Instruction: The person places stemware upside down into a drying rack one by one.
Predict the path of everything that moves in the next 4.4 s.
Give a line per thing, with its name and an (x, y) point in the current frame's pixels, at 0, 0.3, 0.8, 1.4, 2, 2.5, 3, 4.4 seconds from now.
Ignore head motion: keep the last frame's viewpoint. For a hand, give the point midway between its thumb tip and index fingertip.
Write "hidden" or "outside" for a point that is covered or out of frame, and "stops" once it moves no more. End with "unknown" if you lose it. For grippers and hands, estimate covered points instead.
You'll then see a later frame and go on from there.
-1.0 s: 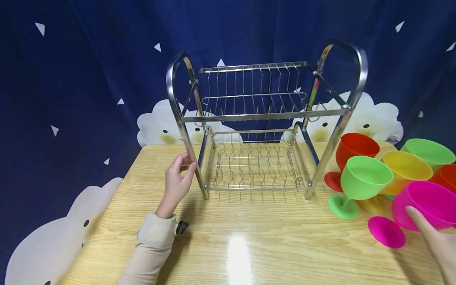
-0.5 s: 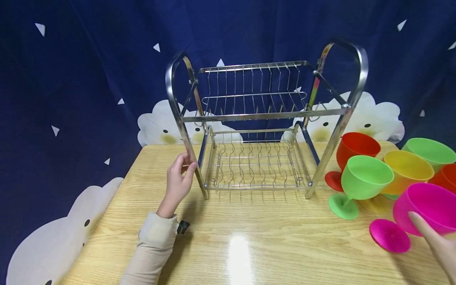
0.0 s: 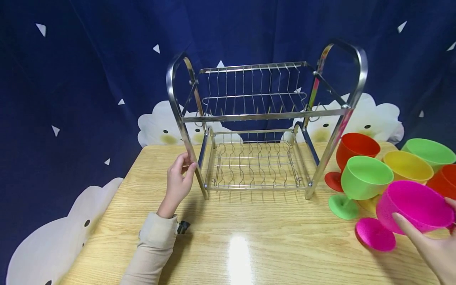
pink plastic goblet: hidden (390, 209) (357, 201) (322, 194) (308, 181) (302, 178) (300, 175) (291, 185)
left hand: (197, 160) (197, 160) (197, 160) (198, 160) (203, 172) (242, 188) (264, 195) (245, 191)

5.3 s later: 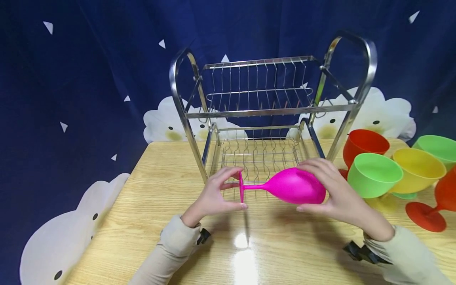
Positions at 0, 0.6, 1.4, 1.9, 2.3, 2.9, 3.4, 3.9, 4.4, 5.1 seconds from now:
pink plastic goblet: (289, 186) (287, 192) (287, 197) (289, 199) (290, 197) (287, 190) (273, 173) (259, 153) (241, 120) (216, 54)
left hand: (247, 187) (250, 189) (239, 188) (210, 178) (198, 159) (203, 157) stops
right hand: (298, 187) (288, 193) (292, 198) (294, 200) (295, 198) (290, 191) (277, 175) (265, 154) (247, 121) (224, 57)

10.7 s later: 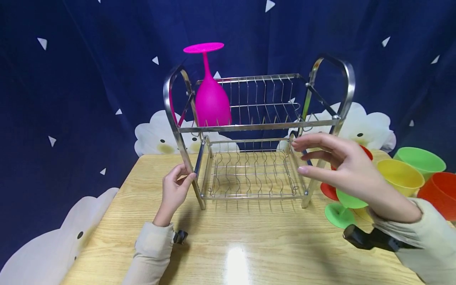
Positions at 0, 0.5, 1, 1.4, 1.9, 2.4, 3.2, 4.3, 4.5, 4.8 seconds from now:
green plastic goblet: (351, 198) (351, 198) (351, 198) (351, 198) (351, 198) (351, 198) (357, 192) (363, 194) (359, 194) (354, 195)
right hand: (298, 155) (336, 166) (367, 172) (383, 175) (390, 184) (385, 195) (365, 194) (370, 197) (368, 197) (362, 196)

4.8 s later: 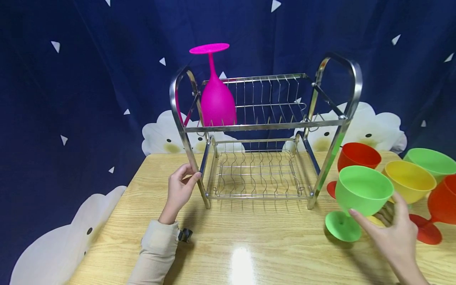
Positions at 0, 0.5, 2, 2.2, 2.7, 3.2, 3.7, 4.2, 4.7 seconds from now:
green plastic goblet: (361, 196) (344, 197) (283, 204) (277, 206) (270, 213) (269, 216) (268, 212) (263, 202) (263, 190)
left hand: (202, 171) (201, 171) (236, 189) (247, 193) (265, 207) (266, 213) (257, 208) (242, 197) (236, 188)
right hand: (369, 198) (351, 199) (291, 204) (285, 206) (274, 212) (271, 213) (284, 208) (310, 196) (314, 196)

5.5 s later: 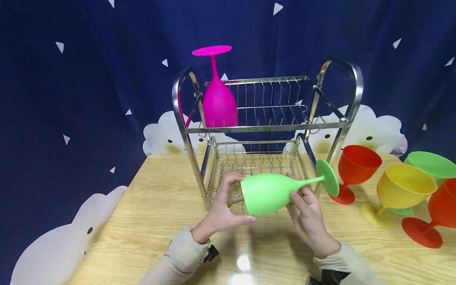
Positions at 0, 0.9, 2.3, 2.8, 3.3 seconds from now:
green plastic goblet: (275, 192) (289, 190) (313, 140) (301, 106) (288, 72)
left hand: (252, 198) (205, 175) (198, 163) stops
right hand: (292, 183) (303, 177) (329, 121) unknown

